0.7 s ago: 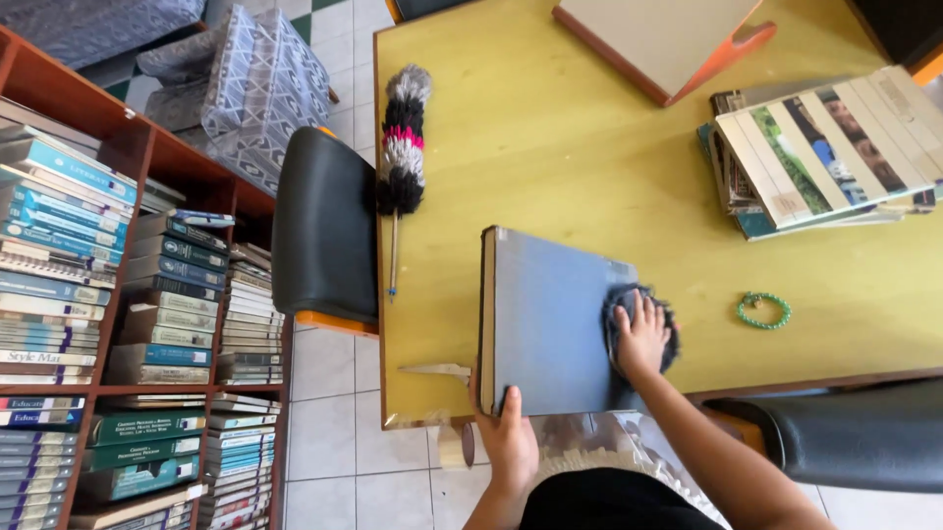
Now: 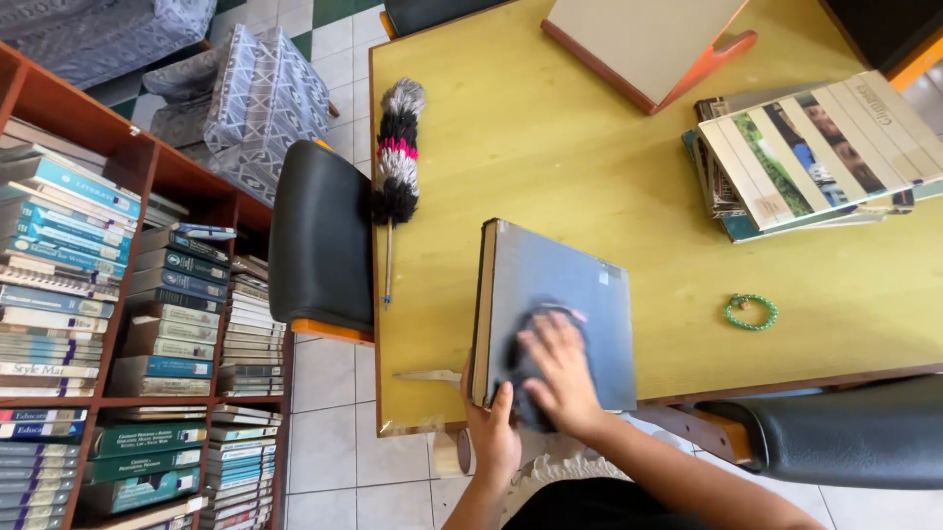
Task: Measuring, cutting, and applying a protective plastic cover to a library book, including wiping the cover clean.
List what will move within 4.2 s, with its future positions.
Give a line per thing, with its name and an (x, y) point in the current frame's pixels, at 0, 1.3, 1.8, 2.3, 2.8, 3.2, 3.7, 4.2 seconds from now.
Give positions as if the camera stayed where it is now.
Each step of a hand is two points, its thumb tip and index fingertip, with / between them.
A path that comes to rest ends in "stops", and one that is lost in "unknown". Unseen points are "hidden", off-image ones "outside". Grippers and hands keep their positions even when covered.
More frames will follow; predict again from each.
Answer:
large dark gray hardcover book: (553, 321) (504, 303) (406, 218) (405, 228) (369, 213) (491, 218) (542, 321) (571, 403)
dark gray cleaning cloth: (542, 361) (570, 212) (572, 231) (601, 219) (604, 287) (644, 264) (634, 434) (613, 320)
left hand: (502, 384)/(472, 358) (438, 337)/(419, 329) (230, 357)/(255, 307) (186, 405)/(228, 327) (169, 402)/(207, 308) (304, 323)/(337, 285) (427, 276)/(460, 255) (385, 404)/(426, 345)
right hand: (534, 375)/(530, 333) (567, 186)/(563, 194) (579, 212)/(573, 198) (605, 206)/(616, 166) (614, 246)/(577, 243) (619, 249)/(640, 215) outside/(562, 461) (587, 317)/(585, 292)

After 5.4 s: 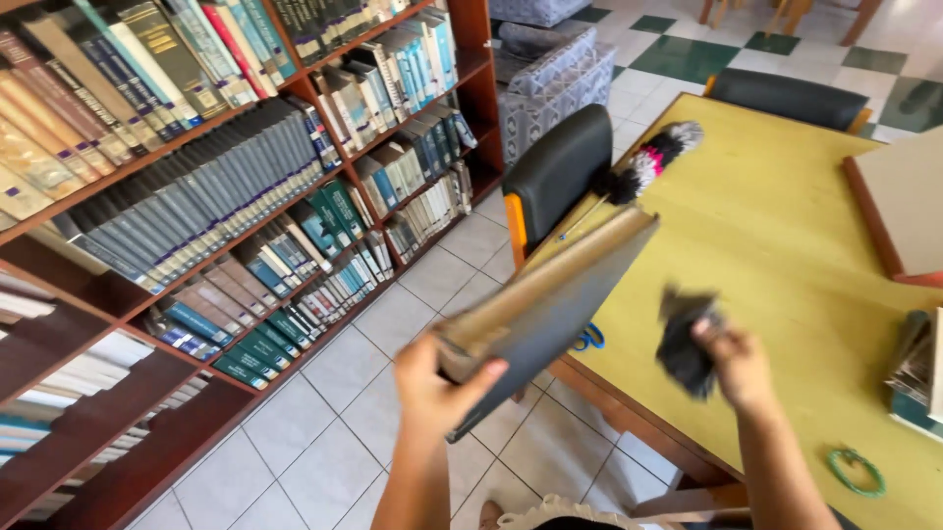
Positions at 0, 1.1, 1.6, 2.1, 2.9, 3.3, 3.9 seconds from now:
large dark gray hardcover book: (542, 317) (380, 475) (413, 491) (450, 470) (427, 426) (396, 380) (313, 298)
dark gray cleaning cloth: (687, 342) (390, 425) (471, 358) (528, 373) (536, 366) (553, 347) (529, 451)
left hand: (495, 358)/(464, 322) (378, 487)/(344, 461) outside/(365, 503) (404, 525)/(373, 505) (338, 518)/(304, 495) (293, 492)/(241, 486) outside/(115, 469)
right hand: (690, 334)/(686, 325) (350, 435)/(332, 435) (440, 371)/(432, 377) (514, 325)/(483, 328) (528, 362)/(512, 335) (557, 306)/(527, 307) (532, 425)/(517, 407)

